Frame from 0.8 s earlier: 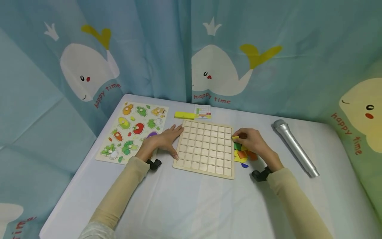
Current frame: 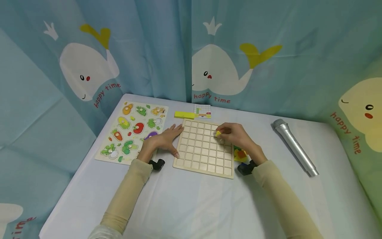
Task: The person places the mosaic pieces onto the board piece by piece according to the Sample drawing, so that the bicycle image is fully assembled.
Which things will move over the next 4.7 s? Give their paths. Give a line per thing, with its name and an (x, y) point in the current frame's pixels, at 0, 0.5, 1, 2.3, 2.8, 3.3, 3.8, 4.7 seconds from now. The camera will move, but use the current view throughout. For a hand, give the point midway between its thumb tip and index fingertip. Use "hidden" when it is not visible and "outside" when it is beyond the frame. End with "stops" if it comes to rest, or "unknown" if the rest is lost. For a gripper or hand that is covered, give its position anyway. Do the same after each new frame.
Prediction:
yellow mosaic tile: (218, 133) (205, 135) (200, 136) stops
right hand: (224, 134) (214, 134) (207, 135) (216, 134) (233, 136) (244, 135) (245, 136) (243, 132)

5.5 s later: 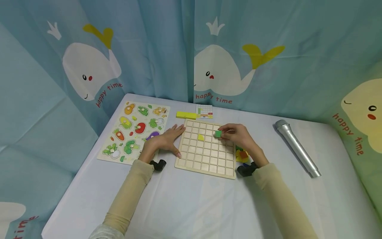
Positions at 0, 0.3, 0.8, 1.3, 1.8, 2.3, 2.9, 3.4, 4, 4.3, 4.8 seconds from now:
green square mosaic tile: (218, 134) (213, 133) (204, 133) (198, 134) (194, 135) stops
right hand: (228, 133) (222, 132) (215, 132) (207, 133) (202, 135) (202, 136) (211, 135) (222, 138) (243, 143) (254, 146) (252, 147)

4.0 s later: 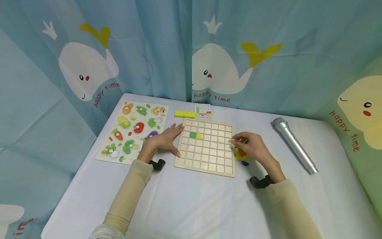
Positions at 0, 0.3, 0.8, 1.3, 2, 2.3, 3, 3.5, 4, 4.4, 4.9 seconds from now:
green square mosaic tile: (238, 144) (238, 144) (238, 144) (238, 144) (233, 141) (226, 140) (211, 140) (200, 140) (194, 141) stops
right hand: (241, 142) (252, 144) (251, 145) (247, 145) (242, 142) (234, 142) (219, 141) (209, 141) (201, 141) stops

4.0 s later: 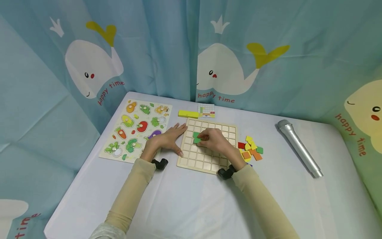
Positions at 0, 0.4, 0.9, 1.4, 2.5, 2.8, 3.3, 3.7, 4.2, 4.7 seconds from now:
right hand: (205, 141) (202, 142) (202, 142) (214, 142) (250, 148) (258, 148) (269, 149) stops

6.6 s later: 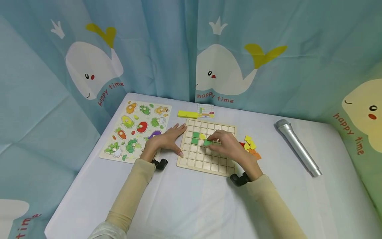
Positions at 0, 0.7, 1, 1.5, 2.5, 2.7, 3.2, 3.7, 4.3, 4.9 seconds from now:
green square mosaic tile: (207, 143) (194, 147) stops
right hand: (215, 144) (202, 148) (200, 149) (200, 149) (218, 144) (222, 142) (238, 141) (253, 143) (254, 146) (251, 144)

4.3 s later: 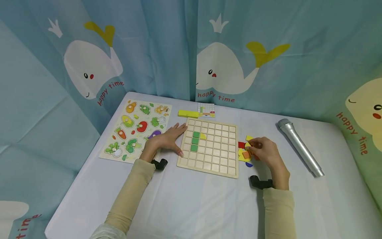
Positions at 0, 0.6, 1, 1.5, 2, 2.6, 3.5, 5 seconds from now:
yellow mosaic tile: (248, 145) (245, 143) (233, 140) (217, 142) (201, 146) (186, 153) stops
right hand: (255, 146) (252, 144) (241, 138) (226, 140) (210, 145) (195, 151) (194, 152) (235, 150)

